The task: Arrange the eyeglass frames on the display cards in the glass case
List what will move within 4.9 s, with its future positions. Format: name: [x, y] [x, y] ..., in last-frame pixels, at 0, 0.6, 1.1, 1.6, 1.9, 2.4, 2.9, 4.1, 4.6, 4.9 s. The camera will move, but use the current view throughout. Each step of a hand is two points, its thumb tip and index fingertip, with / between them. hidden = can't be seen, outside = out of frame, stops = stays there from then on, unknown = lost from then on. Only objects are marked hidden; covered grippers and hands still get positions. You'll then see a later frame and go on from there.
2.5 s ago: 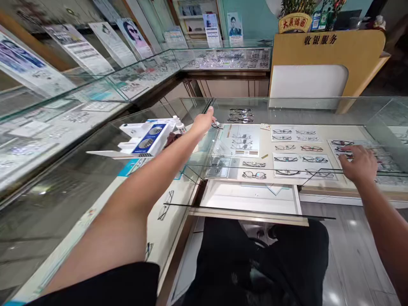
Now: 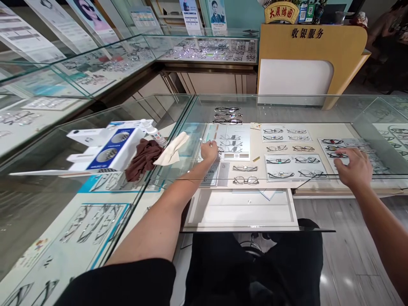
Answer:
bunch of two dark eyeglass frames: [228, 119] [228, 119] [231, 117] [242, 130] [262, 208] [240, 151] [236, 140] [239, 143] stops
left hand: [214, 142]/[216, 146] [250, 168]/[241, 177] [226, 121]/[224, 121] [237, 139]/[231, 139] [253, 216]/[249, 217] [238, 159]/[239, 159] [236, 146]/[236, 147] [230, 138]/[236, 138] [230, 142]/[237, 141] [231, 141]/[236, 142]

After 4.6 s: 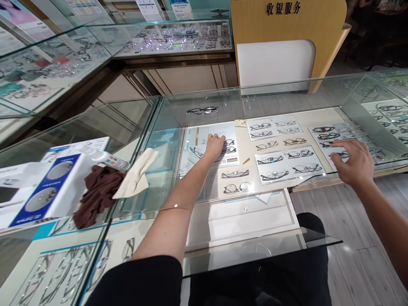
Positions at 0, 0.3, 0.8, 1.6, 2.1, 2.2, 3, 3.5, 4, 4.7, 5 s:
black eyeglass frame: [202, 110] [202, 110] [202, 110] [202, 110] [205, 108] [204, 108] [256, 226] [227, 155] [226, 148] [224, 151] [224, 151]
left hand: [215, 144]/[223, 141] [216, 143]/[222, 143] [228, 155]/[228, 159] [210, 99]/[199, 108] [199, 115]/[202, 118] [199, 115]/[201, 116] [252, 248]/[250, 233] [229, 157]/[226, 146] [229, 139]/[227, 140] [235, 147]/[237, 151] unknown

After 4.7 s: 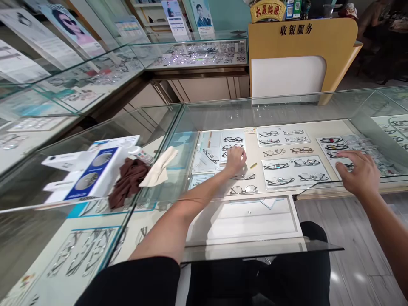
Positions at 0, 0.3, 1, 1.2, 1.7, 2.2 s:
cream cleaning cloth: [159, 167] [159, 167] [184, 154] [239, 177] [233, 177] [249, 183]
right hand: [337, 160]/[334, 157] [334, 158]/[332, 154] [332, 156]/[329, 150] [332, 157]/[329, 151] [332, 156]/[329, 151] [325, 167]/[321, 160]

